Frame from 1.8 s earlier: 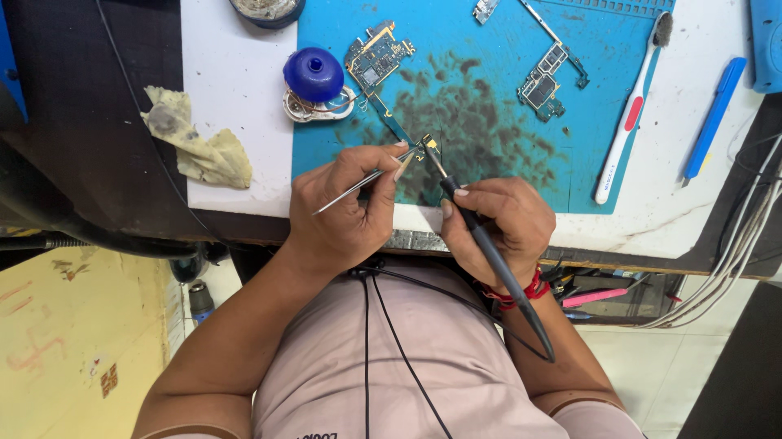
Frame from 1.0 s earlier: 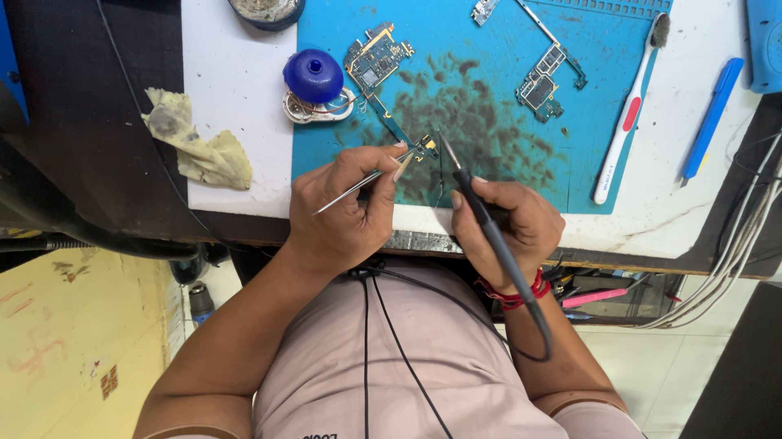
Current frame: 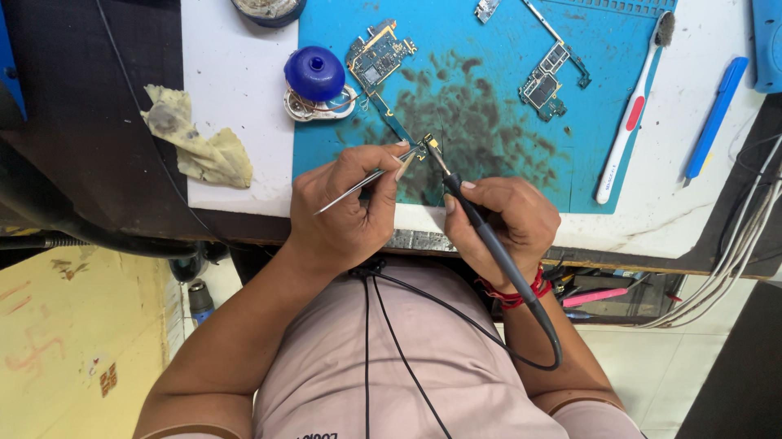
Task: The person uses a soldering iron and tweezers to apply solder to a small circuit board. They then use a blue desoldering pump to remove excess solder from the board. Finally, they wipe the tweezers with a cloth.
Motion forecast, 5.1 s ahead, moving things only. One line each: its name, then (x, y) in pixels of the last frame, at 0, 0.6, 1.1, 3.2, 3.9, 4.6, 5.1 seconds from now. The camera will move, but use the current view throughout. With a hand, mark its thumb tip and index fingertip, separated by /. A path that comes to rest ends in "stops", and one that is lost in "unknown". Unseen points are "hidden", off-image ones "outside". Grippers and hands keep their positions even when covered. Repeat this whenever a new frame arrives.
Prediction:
metal tweezers: (364, 182) (364, 181) (365, 181) (266, 272) (456, 266) (482, 239) (490, 218)
crumpled yellowish cloth: (198, 143) (198, 143) (198, 143) (198, 143) (198, 143) (378, 219) (392, 230)
left hand: (398, 166)/(387, 160) (397, 168)/(386, 162) (397, 167)/(386, 161) (321, 258)/(316, 240) (341, 236)/(336, 192) (342, 191)/(356, 184) (362, 202)/(374, 193)
right hand: (454, 198)/(470, 188) (451, 198)/(469, 189) (462, 194)/(481, 186) (288, 82)/(310, 83) (423, 240)/(441, 231) (449, 238)/(458, 215) (464, 223)/(462, 198)

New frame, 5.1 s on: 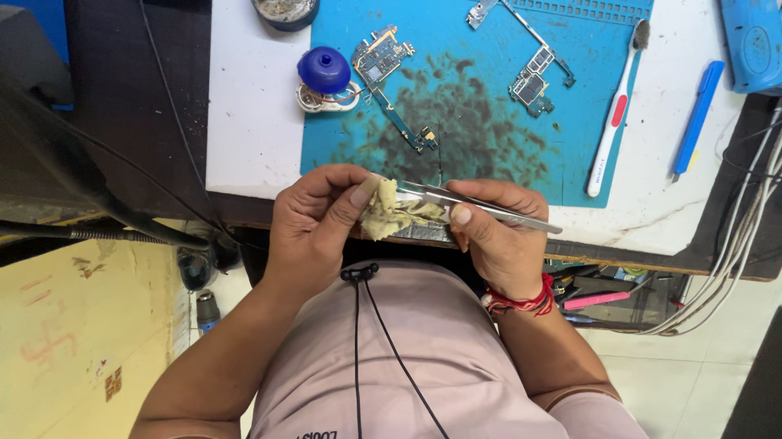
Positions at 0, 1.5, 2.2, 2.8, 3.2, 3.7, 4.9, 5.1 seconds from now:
crumpled yellowish cloth: (389, 210) (403, 221) (427, 201) (429, 147) (426, 140) (425, 140) (428, 144) (426, 146)
left hand: (362, 191)/(373, 184) (398, 212)/(392, 202) (430, 212)/(437, 178) (413, 177)/(415, 152) stops
right hand: (458, 212)/(455, 190) (441, 221)/(454, 209) (439, 215)/(440, 198) (445, 163)/(442, 150) stops

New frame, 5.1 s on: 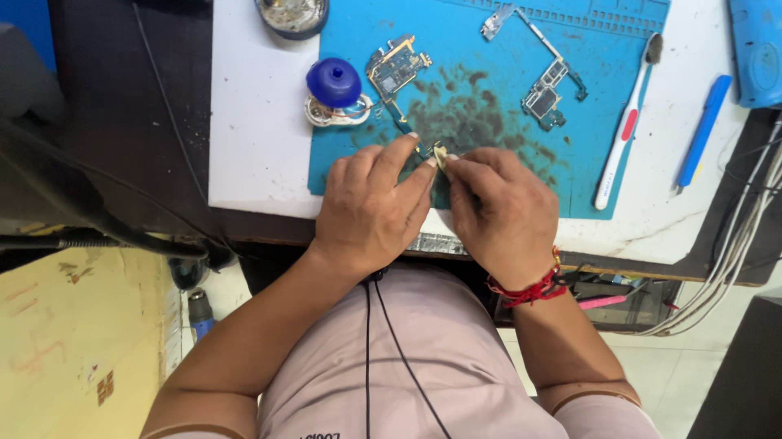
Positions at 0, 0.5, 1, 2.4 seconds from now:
crumpled yellowish cloth: (440, 156) (434, 198) (389, 224) (243, 111)
left hand: (426, 186)/(430, 160) (427, 196)/(429, 171) (352, 183)/(349, 197) (436, 187)/(429, 176)
right hand: (454, 173)/(451, 157) (455, 204)/(458, 193) (435, 234)/(436, 220) (464, 178)/(473, 157)

